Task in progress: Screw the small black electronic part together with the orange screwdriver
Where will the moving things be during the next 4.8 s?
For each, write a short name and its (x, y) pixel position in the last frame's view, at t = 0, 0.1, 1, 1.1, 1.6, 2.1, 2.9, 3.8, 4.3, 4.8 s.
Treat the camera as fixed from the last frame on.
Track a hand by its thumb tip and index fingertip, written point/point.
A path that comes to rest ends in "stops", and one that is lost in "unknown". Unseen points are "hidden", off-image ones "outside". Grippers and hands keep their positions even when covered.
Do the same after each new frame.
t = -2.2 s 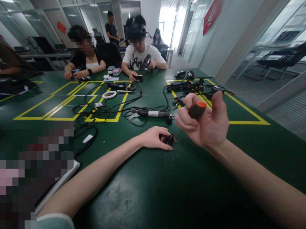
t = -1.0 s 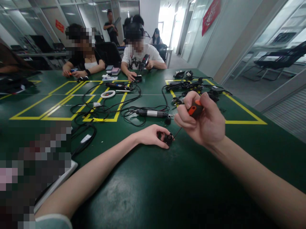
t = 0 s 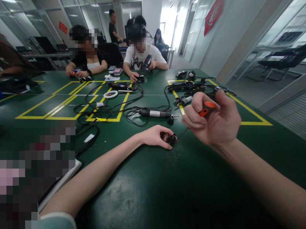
left hand: (174, 151)/(176, 142) (174, 151)/(176, 142) (174, 151)/(176, 143) (174, 151)/(176, 142) (177, 133)/(175, 142) (177, 133)/(175, 141) (179, 135)/(176, 142) (172, 124)/(175, 141) (167, 135)/(176, 142) (178, 149)/(177, 143)
right hand: (210, 88)/(204, 111) (207, 91)/(203, 107) (203, 87)/(207, 112) (206, 86)/(206, 111) (200, 89)/(200, 116) (206, 91)/(200, 111) (206, 94)/(202, 116) (214, 83)/(200, 112) (208, 86)/(199, 108) (213, 82)/(199, 109)

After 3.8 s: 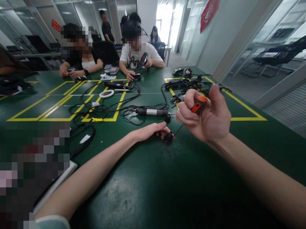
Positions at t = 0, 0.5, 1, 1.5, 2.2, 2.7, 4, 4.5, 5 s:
left hand: (168, 122)/(172, 139) (164, 133)/(173, 139) (175, 146)/(174, 141) (171, 150)/(173, 141) stops
right hand: (208, 78)/(195, 108) (202, 81)/(195, 105) (207, 78)/(194, 106) (209, 78)/(195, 109) (204, 86)/(197, 108) (204, 87)/(194, 109) (201, 83)/(202, 115) (205, 81)/(202, 116) (202, 83)/(199, 114)

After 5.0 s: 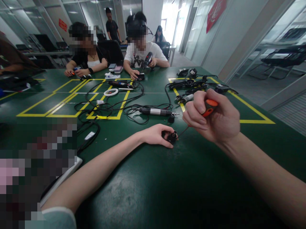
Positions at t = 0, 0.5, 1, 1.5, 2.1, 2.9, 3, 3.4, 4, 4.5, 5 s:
orange and black screwdriver: (207, 110) (205, 109) (223, 105) (206, 114) (202, 115) (204, 114) (204, 113) (202, 111) (199, 109) (199, 111) (200, 111)
left hand: (175, 150)/(176, 141) (175, 150)/(182, 137) (175, 149)/(178, 142) (178, 149)/(177, 139) (178, 150)/(177, 140) (178, 150)/(176, 137) stops
right hand: (211, 83)/(206, 114) (210, 90)/(206, 109) (236, 73)/(222, 118) (220, 85)/(203, 127) (213, 93)/(200, 116) (215, 87)/(203, 113) (215, 86)/(204, 112) (210, 82)/(202, 115) (210, 81)/(198, 111) (217, 79)/(195, 112) (220, 81)/(198, 113)

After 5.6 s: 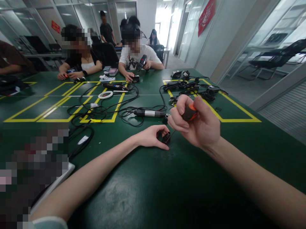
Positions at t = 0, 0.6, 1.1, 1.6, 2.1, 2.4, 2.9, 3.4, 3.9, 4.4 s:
left hand: (170, 151)/(169, 137) (163, 139)/(168, 137) stops
right hand: (197, 91)/(186, 117) (193, 90)/(187, 119) (193, 91)/(186, 115) (194, 97)/(184, 115) (197, 93)/(186, 115) (194, 87)/(187, 119) (196, 84)/(190, 118) (189, 91)/(187, 115) (191, 96)/(185, 116) (197, 93)/(188, 114)

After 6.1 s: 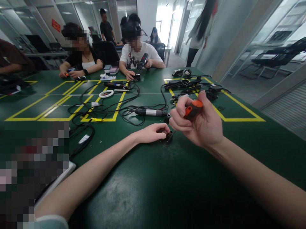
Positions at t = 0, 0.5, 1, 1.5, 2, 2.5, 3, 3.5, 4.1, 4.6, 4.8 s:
right hand: (209, 80)/(188, 116) (208, 85)/(186, 119) (207, 83)/(185, 117) (201, 87)/(185, 118) (199, 90)/(185, 121) (211, 85)/(187, 116) (217, 82)/(189, 119) (207, 88)/(186, 128) (213, 85)/(186, 121) (204, 87)/(187, 126) (220, 86)/(186, 123)

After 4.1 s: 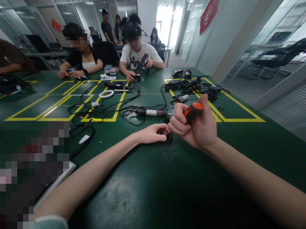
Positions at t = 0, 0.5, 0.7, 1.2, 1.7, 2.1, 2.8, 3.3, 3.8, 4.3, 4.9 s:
orange and black screwdriver: (191, 114) (190, 114) (191, 114) (189, 115) (189, 115) (187, 117) (192, 116) (192, 116) (187, 110) (185, 115) (186, 123)
right hand: (213, 86)/(186, 121) (205, 88)/(187, 126) (220, 87)/(187, 123) (204, 87)/(187, 129) (200, 91)/(188, 128) (201, 94)/(185, 128) (201, 91)/(190, 131) (203, 91)/(188, 129) (200, 89)/(185, 123) (202, 92)/(181, 118) (185, 113)/(179, 121)

